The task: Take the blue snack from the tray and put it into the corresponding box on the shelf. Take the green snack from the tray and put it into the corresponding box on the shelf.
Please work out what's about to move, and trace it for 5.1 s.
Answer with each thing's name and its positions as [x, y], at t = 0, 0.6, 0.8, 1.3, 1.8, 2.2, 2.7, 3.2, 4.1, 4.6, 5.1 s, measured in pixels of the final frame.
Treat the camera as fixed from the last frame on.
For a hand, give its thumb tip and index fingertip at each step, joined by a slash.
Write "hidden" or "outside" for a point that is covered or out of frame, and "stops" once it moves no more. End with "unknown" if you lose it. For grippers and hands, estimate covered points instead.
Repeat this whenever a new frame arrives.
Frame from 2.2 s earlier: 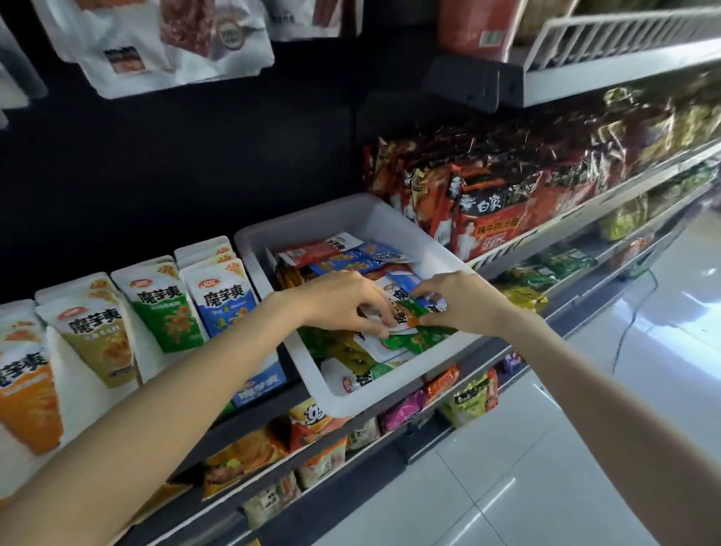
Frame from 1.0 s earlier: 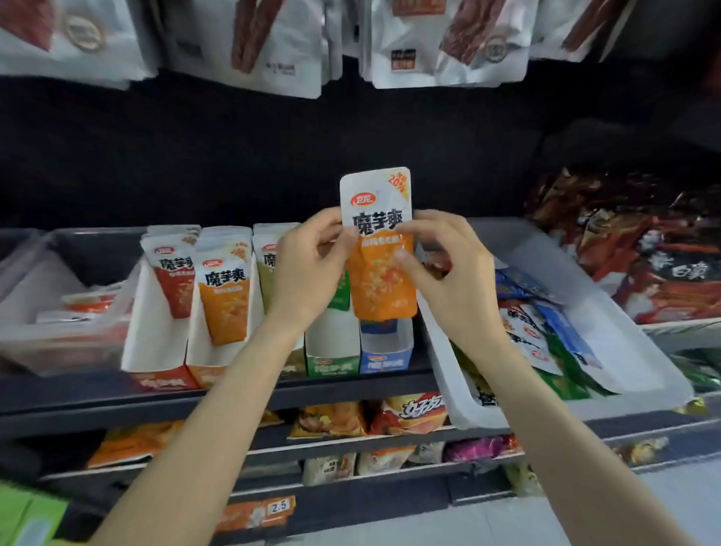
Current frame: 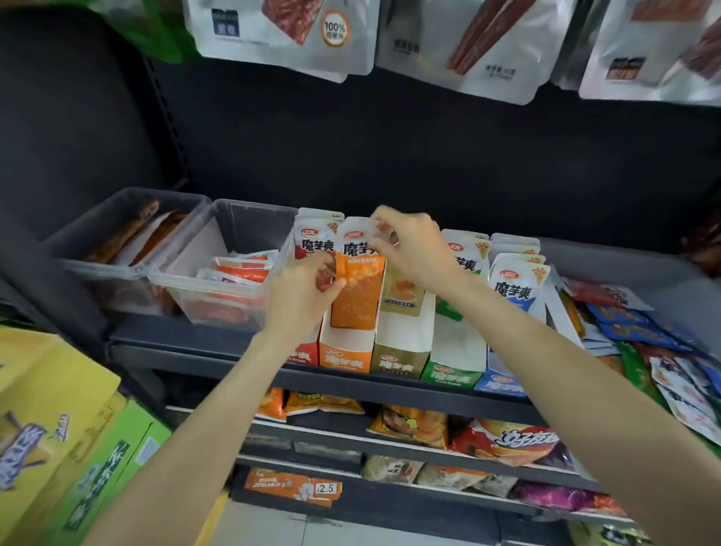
blue snack packet: outside outside outside outside outside outside [635, 283] [523, 307] [530, 310] stops
left hand: [345, 274]/[332, 262] [393, 269]/[388, 273] [524, 327]/[512, 330] [717, 426]/[703, 378] [719, 401]/[714, 376] outside [583, 300]/[582, 292] [501, 281]/[496, 281] [720, 400]/outside outside [717, 295]/[716, 251]
right hand: [370, 238]/[373, 229] [443, 267]/[447, 247] [587, 340]/[578, 333] [717, 435]/[715, 393] outside outside [674, 268]/[685, 259] [556, 265]/[553, 254] outside outside outside

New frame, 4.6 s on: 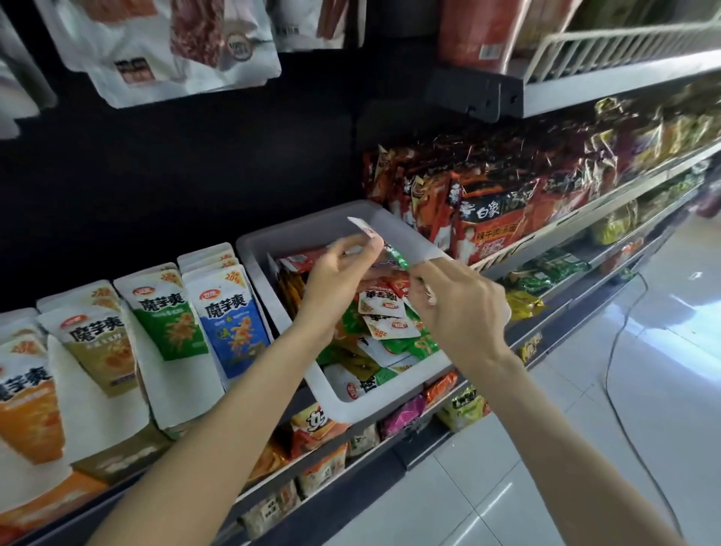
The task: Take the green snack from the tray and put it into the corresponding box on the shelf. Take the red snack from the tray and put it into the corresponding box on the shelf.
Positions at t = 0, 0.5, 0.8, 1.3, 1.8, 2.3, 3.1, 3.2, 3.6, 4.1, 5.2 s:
green snack packet: [383, 244] [318, 257] [192, 255] [148, 321] [163, 319] stops
red snack packet: [381, 295] [381, 295] [381, 295] [381, 295] [381, 295] [381, 295] [391, 290] [374, 272] [326, 250] [225, 258] outside
left hand: [386, 238]/[376, 239] [316, 245]/[294, 211] [202, 242]/[163, 204] [128, 296]/[102, 277] [140, 307]/[136, 294] [283, 301]/[291, 287] [384, 275]/[374, 281] [370, 240]/[370, 246] [280, 226]/[290, 226] [188, 291]/[175, 264] outside
right hand: [423, 268]/[417, 276] [350, 253]/[364, 222] [216, 227]/[206, 135] [155, 284]/[151, 266] [184, 274]/[176, 251] [347, 292]/[348, 281] [390, 310]/[386, 275] [388, 280]/[389, 259] [320, 287]/[332, 245] [210, 247]/[229, 212] outside

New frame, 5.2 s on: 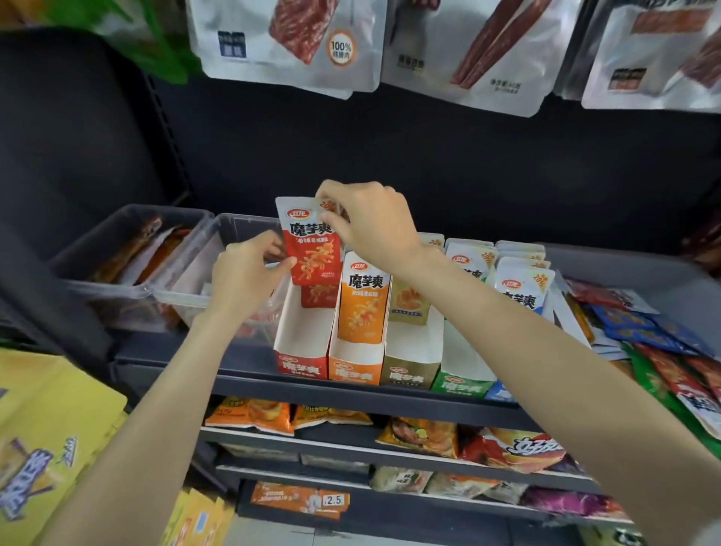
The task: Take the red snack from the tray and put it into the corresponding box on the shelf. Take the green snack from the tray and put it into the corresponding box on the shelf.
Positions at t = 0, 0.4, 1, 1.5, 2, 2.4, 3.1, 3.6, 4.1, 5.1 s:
red snack packet: [311, 241] [320, 265] [320, 279] [320, 279] [320, 279] [320, 279] [320, 279] [320, 279] hidden hidden
red snack packet: hidden hidden hidden [703, 411] outside [699, 289] [565, 285] [323, 236] [316, 271] [321, 274]
left hand: [296, 258]/[284, 248] [303, 245]/[294, 223] [493, 289]/[494, 287] [688, 411]/[709, 378] [718, 318]/[719, 323] [676, 265]/[662, 273] [548, 299]/[552, 265] [310, 254]/[303, 240] [293, 246]/[287, 239] [526, 301]/[528, 297]
right hand: [320, 206]/[322, 199] [340, 221]/[340, 220] [591, 313]/[582, 295] [700, 435]/[712, 401] outside [661, 329]/[714, 287] [602, 243]/[609, 250] [350, 206]/[345, 197] [326, 220]/[323, 217] [585, 316]/[576, 313]

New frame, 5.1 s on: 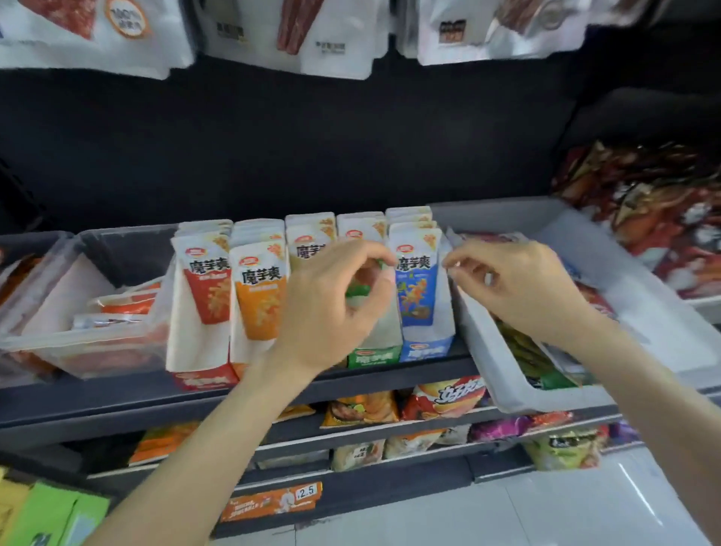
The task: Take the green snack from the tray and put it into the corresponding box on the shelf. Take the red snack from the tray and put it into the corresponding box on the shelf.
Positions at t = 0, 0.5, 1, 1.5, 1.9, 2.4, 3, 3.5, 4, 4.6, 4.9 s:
green snack packet: [540, 308] [541, 308] [574, 263] [586, 274] [432, 195] [360, 251] [361, 260] stops
green snack packet: [587, 333] [587, 333] [587, 333] [587, 333] [587, 333] [587, 333] [587, 333] [587, 333] [578, 333] [551, 252] [548, 276]
left hand: [387, 265]/[392, 260] [532, 335]/[536, 294] [552, 242]/[550, 255] [550, 291]/[576, 251] [364, 281]/[340, 247] [352, 294]/[340, 258] [353, 294]/[340, 262] [516, 291]/[511, 284] [585, 344]/[556, 306] [505, 263]/[518, 240] [514, 297]/[507, 263]
right hand: [452, 267]/[447, 265] [557, 330]/[549, 301] [606, 306]/[602, 295] [610, 261]/[658, 177] [460, 175]/[472, 182] [371, 211]/[369, 216] [364, 232]/[367, 206] [562, 311]/[551, 294] [579, 347]/[573, 313] [598, 261]/[609, 241] [578, 244]/[575, 238]

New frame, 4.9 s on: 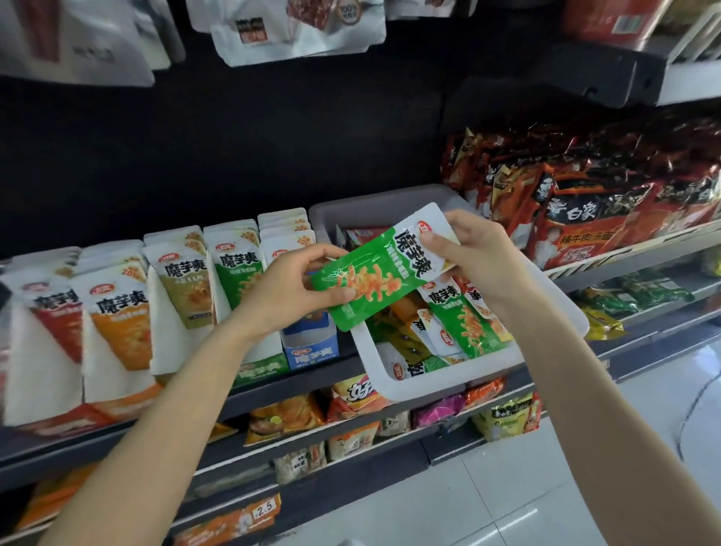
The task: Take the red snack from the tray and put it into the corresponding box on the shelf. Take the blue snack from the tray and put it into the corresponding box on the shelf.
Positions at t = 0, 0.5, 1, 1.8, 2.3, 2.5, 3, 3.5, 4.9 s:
green snack packet: [385, 268] [300, 268] [237, 240] [241, 280] [241, 280] [241, 280] [241, 280] [241, 280] hidden
green snack packet: [460, 317] [460, 317] [460, 317] [460, 317] [460, 317] [460, 317] [434, 278] [260, 221] [232, 273]
left hand: [359, 293]/[356, 259] [281, 293]/[273, 286] [220, 310]/[204, 280] [222, 299]/[209, 275] [427, 280]/[430, 268] [444, 281]/[425, 265] [406, 219]/[414, 212] [250, 251]/[235, 235] [306, 261]/[310, 249]
right hand: [420, 232]/[417, 227] [303, 220]/[305, 207] [251, 209]/[254, 196] [240, 236]/[237, 211] [473, 310]/[469, 292] [467, 325]/[465, 306] [442, 256]/[445, 242] [286, 206]/[294, 208] [380, 238]/[378, 229]

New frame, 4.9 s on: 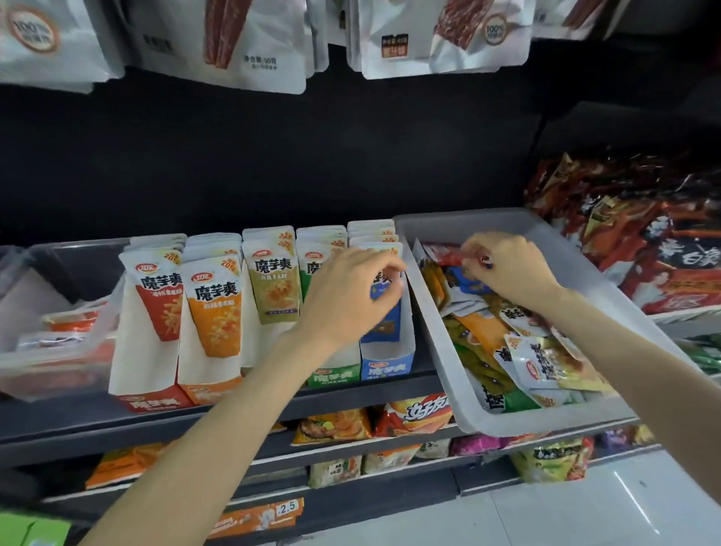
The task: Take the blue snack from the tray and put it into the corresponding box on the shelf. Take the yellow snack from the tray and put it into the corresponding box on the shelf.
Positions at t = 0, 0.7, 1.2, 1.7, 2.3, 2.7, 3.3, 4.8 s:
red snack packet: [448, 254] [498, 303] [524, 259] [429, 258] [137, 242] [133, 296] [130, 300] hidden
blue snack packet: [469, 279] [469, 279] [469, 279] [469, 279] [469, 279] [469, 279] [469, 279] [515, 285]
left hand: [403, 275]/[405, 263] [468, 304]/[454, 257] [483, 253]/[475, 264] [367, 298]/[373, 286] [181, 362]/[172, 347] [185, 362]/[182, 342] [255, 316]/[258, 305] [512, 294]/[525, 262]
right hand: [467, 258]/[464, 249] [509, 324]/[505, 310] [574, 250]/[590, 222] [450, 231]/[459, 230] [161, 211]/[167, 204] [152, 237]/[134, 236] [302, 282]/[300, 281] [556, 290]/[550, 259]

